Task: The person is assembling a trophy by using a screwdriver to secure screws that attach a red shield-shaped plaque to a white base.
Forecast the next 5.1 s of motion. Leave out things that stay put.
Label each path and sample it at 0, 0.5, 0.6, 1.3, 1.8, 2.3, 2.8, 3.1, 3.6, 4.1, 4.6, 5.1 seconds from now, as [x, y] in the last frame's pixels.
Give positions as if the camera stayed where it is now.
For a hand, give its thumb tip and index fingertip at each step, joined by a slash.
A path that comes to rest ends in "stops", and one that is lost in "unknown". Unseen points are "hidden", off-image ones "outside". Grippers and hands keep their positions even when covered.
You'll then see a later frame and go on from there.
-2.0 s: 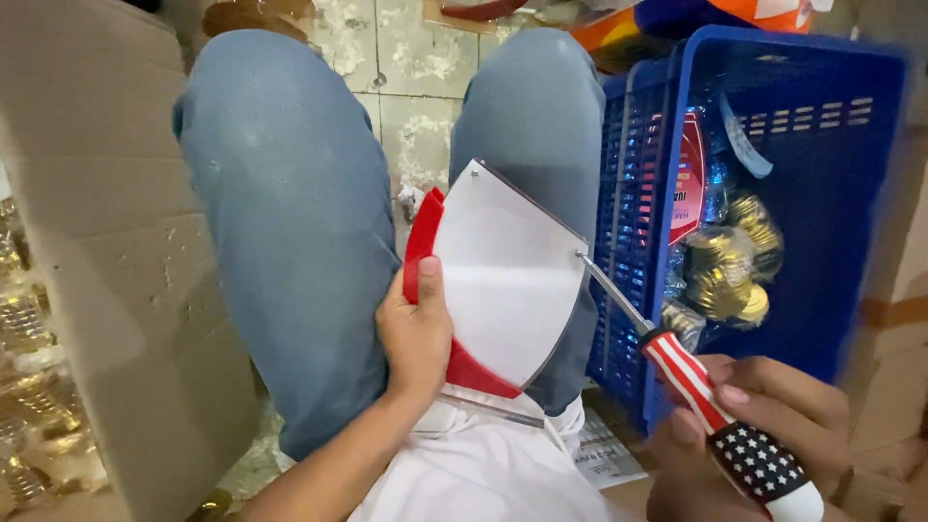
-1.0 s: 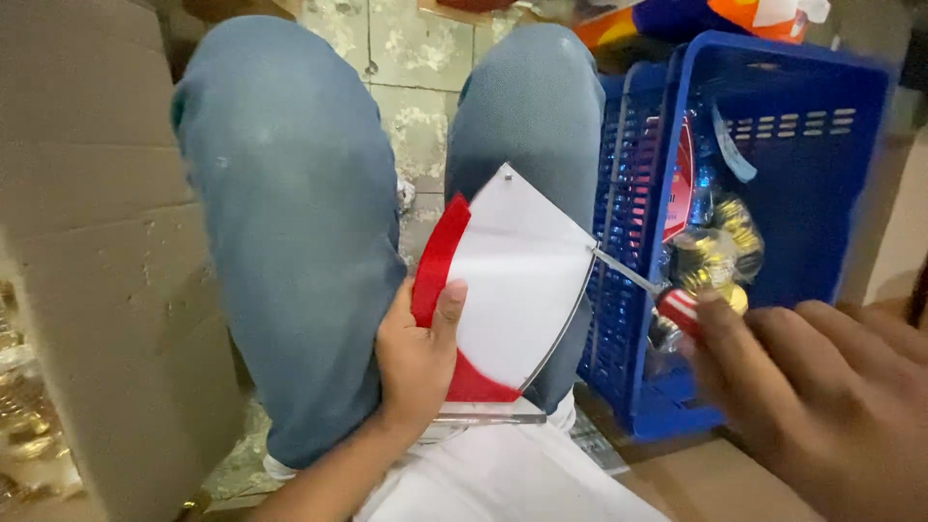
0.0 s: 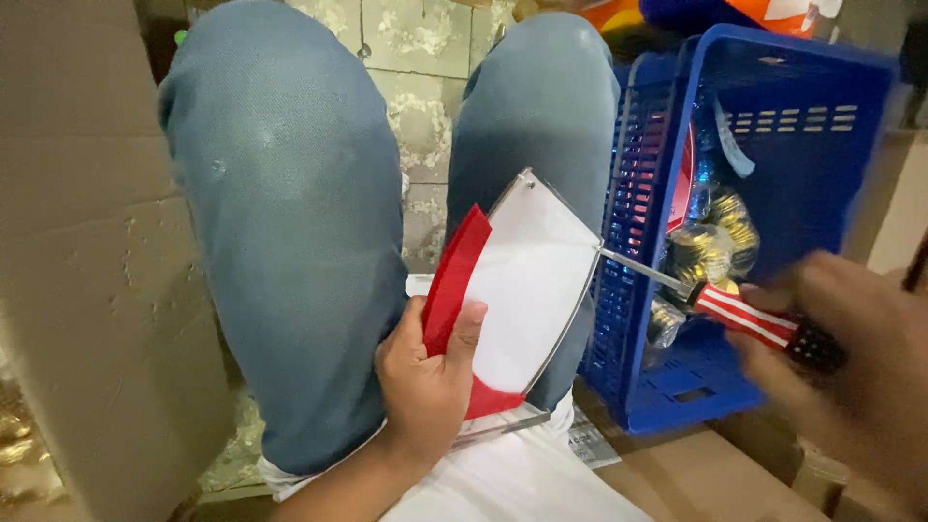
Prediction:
red and white shield-shaped trophy plaque: [513, 300] [501, 296] [500, 295] [476, 324] [485, 361] [484, 361] [483, 363] [483, 369] [480, 366] [480, 367] stops
stars-and-stripes screwdriver: [721, 306] [697, 291] [697, 281] [653, 331] [661, 310] [640, 341] [644, 338] [645, 334] [636, 335] [637, 325] [636, 323] [632, 340]
left hand: [482, 312]/[465, 319] [502, 335]/[451, 307] [498, 338]/[454, 318] [449, 331]/[392, 264] [534, 261]/[531, 240] [533, 270]/[515, 258] [541, 275]/[515, 255] [541, 280]/[514, 261] [532, 278]/[511, 258] [534, 279]/[508, 258] [528, 276]/[499, 265] [535, 283]/[511, 269]
right hand: [750, 353]/[755, 308] [729, 330]/[735, 289] [718, 312]/[733, 294] [684, 401]/[680, 374] [665, 333]/[691, 326] [687, 421]/[658, 357] [688, 418]/[665, 354] [671, 383]/[667, 356] [683, 410]/[655, 349] [678, 394]/[663, 347] [653, 347]/[655, 359] [678, 411]/[649, 365]

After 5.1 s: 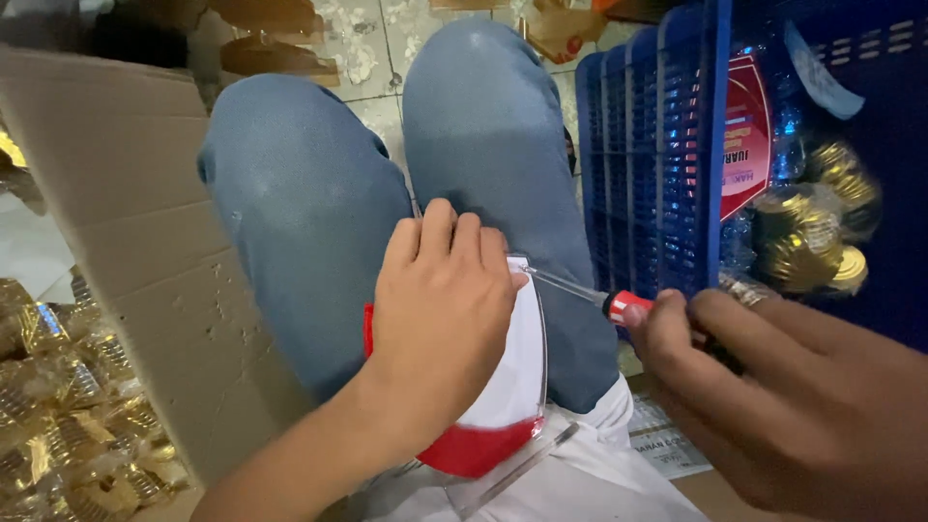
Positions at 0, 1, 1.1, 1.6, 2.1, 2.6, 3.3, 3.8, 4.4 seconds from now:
red and white shield-shaped trophy plaque: [467, 360] [463, 363] [463, 364] [465, 363] [466, 365] [461, 365] [483, 373] [541, 392] [534, 345]
stars-and-stripes screwdriver: [635, 312] [626, 310] [630, 306] [630, 310] [634, 312] [632, 320] [606, 234] [578, 235] [561, 236]
left hand: [515, 266]/[488, 256] [507, 266]/[480, 255] [508, 267]/[483, 257] [515, 269]/[487, 263] [515, 273]/[486, 265] [510, 274]/[484, 270] [481, 306]/[476, 286] [493, 359]/[478, 331] [441, 298]/[482, 289]
right hand: [692, 383]/[651, 336] [701, 379]/[647, 321] [655, 346]/[665, 340] [699, 392]/[649, 324] [669, 376]/[660, 325] [651, 373]/[642, 351] [606, 238]/[611, 226] [576, 236]/[584, 230] [564, 235]/[566, 232]

